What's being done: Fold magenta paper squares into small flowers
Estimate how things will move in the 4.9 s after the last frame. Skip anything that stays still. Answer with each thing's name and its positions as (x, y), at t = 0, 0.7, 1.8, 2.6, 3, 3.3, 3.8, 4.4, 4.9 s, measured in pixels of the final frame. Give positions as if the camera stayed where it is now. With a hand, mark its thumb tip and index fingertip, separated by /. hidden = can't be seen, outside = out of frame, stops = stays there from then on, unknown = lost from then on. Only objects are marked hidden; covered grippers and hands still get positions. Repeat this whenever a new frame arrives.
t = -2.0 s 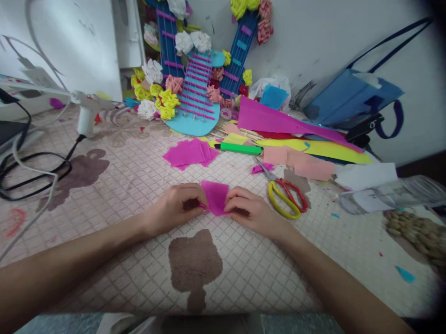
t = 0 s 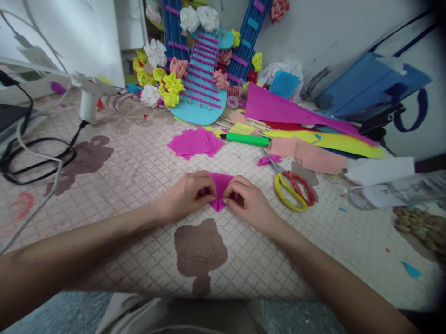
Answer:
left hand: (212, 195)/(213, 200) (214, 195)/(213, 199) (213, 209)/(215, 198) (213, 193)/(216, 196) (217, 206)/(219, 204) (215, 206)/(219, 199) (217, 206)/(222, 189) (211, 197)/(215, 182) (212, 195)/(208, 176)
right hand: (227, 198)/(226, 201) (226, 199)/(226, 201) (225, 209)/(223, 202) (215, 206)/(222, 200) (226, 202)/(225, 196) (240, 194)/(237, 188) (227, 190)/(231, 182) (219, 201)/(227, 189) (225, 180)/(226, 173)

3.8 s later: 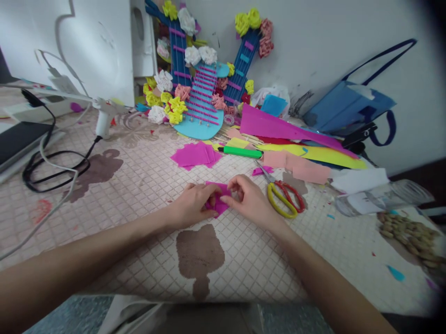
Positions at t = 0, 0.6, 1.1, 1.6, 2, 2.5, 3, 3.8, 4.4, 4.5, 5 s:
magenta paper square: (220, 197) (217, 198) (217, 198) (219, 183) (220, 194) (220, 190) (221, 197) stops
left hand: (216, 213)/(220, 196) (210, 204)/(214, 190) (212, 202)/(208, 185) (213, 197)/(211, 188) (210, 193)/(203, 196) (214, 205)/(215, 180) (208, 206)/(209, 206) (214, 201)/(217, 201) (216, 202)/(216, 204) (215, 204)/(217, 203) (207, 206)/(210, 210)
right hand: (225, 197)/(228, 190) (217, 208)/(225, 196) (223, 189)/(224, 182) (227, 182)/(232, 183) (237, 188)/(228, 176) (233, 196)/(230, 198) (234, 209)/(231, 205) (228, 205)/(230, 207) (227, 208)/(226, 209) (228, 209)/(226, 209) (233, 211)/(231, 215)

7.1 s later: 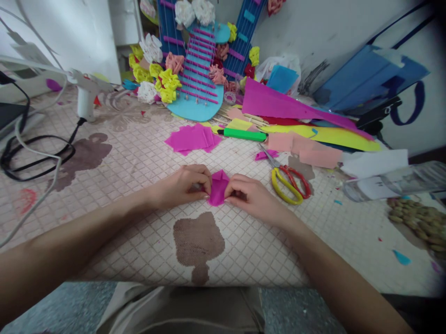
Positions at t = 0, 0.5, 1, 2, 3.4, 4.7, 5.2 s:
right hand: (227, 199)/(228, 201) (230, 199)/(230, 201) (226, 195)/(225, 198) (225, 194)/(226, 196) (221, 200)/(221, 195) (215, 200)/(221, 194) (232, 192)/(232, 188)

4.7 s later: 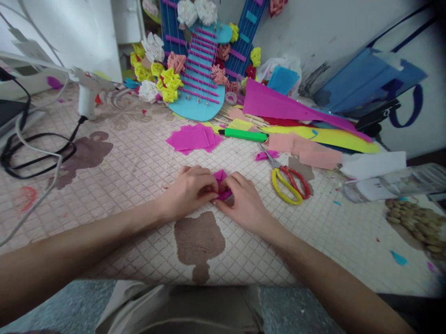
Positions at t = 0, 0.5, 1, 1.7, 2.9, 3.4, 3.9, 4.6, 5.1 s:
magenta paper square: (222, 186) (222, 186) (223, 187) (220, 188) (215, 180) (216, 178) (216, 177) (215, 183) (215, 182)
left hand: (214, 191)/(213, 192) (215, 196)/(213, 195) (217, 189)/(214, 191) (215, 178)/(214, 177) (205, 180)/(207, 171) (204, 188)/(208, 187) (205, 186)/(208, 185) (205, 190)/(206, 190) (204, 188)/(204, 190)
right hand: (216, 200)/(221, 194) (233, 192)/(232, 188) (240, 179)/(231, 180) (234, 182)/(233, 179) (230, 189)/(225, 184) (231, 187)/(224, 188) (230, 187)/(224, 187) (227, 193)/(221, 196) (227, 192)/(224, 195)

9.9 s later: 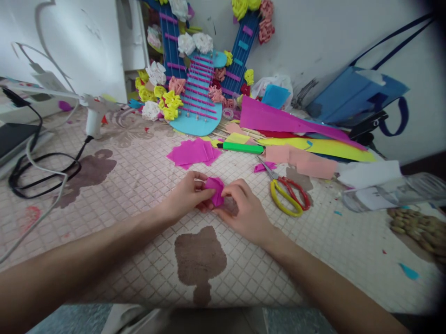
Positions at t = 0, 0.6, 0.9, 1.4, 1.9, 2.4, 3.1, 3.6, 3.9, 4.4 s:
magenta paper square: (215, 191) (218, 193) (221, 200) (217, 203) stops
left hand: (215, 190)/(208, 181) (204, 190)/(212, 182) (211, 196)/(210, 198) (208, 204)/(210, 202) (206, 206)/(207, 206) (207, 204)/(204, 208) (207, 202)/(204, 208) (205, 202)/(203, 207) (203, 202)/(203, 207) (203, 202)/(209, 206)
right hand: (218, 207)/(222, 200) (233, 198)/(226, 199) (232, 198)/(227, 195) (229, 208)/(225, 208) (227, 212)/(223, 213) (228, 208)/(228, 212) (227, 207)/(228, 211) (227, 207)/(229, 211) (227, 207)/(228, 211) (228, 207)/(224, 209)

